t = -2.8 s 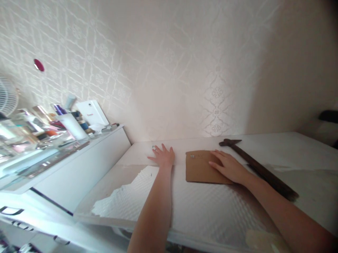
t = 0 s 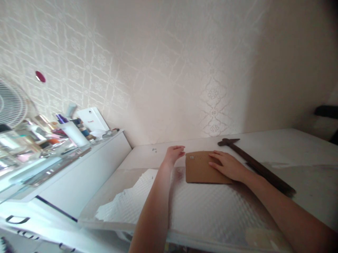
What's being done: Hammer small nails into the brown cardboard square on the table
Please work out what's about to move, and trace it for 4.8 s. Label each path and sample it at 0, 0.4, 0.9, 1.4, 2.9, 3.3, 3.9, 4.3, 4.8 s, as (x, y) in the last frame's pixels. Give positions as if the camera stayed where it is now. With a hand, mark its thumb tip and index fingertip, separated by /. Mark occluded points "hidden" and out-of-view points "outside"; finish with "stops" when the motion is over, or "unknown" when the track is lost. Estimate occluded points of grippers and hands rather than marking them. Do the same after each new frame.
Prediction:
dark wooden-handled hammer: (252, 162) (252, 162) (252, 162) (252, 162) (252, 162) (254, 162) (232, 153) (229, 154) (230, 156)
small metal nail: (184, 150) (187, 151) (187, 152) (193, 150) (194, 156) stops
left hand: (185, 148)/(186, 148) (186, 148)/(185, 149) (190, 150)/(187, 150) (195, 150)/(194, 149) (195, 155)/(196, 158) (194, 151)/(196, 158) (191, 148)/(195, 156) (189, 145)/(194, 152) (190, 148)/(195, 152)
right hand: (210, 162)/(209, 155) (210, 162)/(209, 155) (210, 162)/(209, 155) (210, 162)/(209, 156) (226, 154)/(224, 146) (243, 155)/(239, 145) (223, 152)/(212, 145) (222, 154)/(209, 147) (222, 155)/(210, 149)

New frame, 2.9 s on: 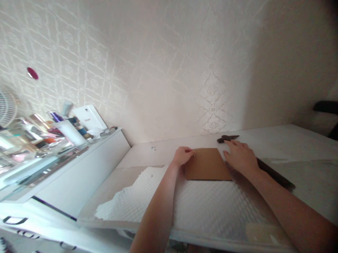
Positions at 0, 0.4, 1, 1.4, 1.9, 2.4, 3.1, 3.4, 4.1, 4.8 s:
dark wooden-handled hammer: (252, 159) (253, 158) (232, 150) stops
left hand: (195, 153)/(195, 155) (193, 149)/(195, 155) (191, 145)/(194, 153) (188, 142)/(193, 149) (189, 146)/(194, 149) (189, 146)/(194, 150) (189, 147)/(194, 148) (192, 151)/(194, 149) (194, 154)/(194, 150) (194, 154)/(195, 150)
right hand: (225, 151)/(224, 142) (242, 151)/(239, 142) (223, 149)/(212, 142) (222, 151)/(209, 144) stops

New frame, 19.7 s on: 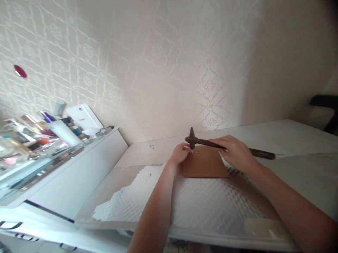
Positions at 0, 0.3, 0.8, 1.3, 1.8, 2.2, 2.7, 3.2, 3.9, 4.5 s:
right hand: (221, 147)/(208, 142) (221, 147)/(207, 142) (221, 148)/(208, 142) (221, 148)/(207, 143) (221, 147)/(208, 141) (221, 147)/(208, 141) (221, 148)/(208, 143) (221, 148)/(208, 143) (221, 148)/(207, 143) (222, 144)/(213, 137)

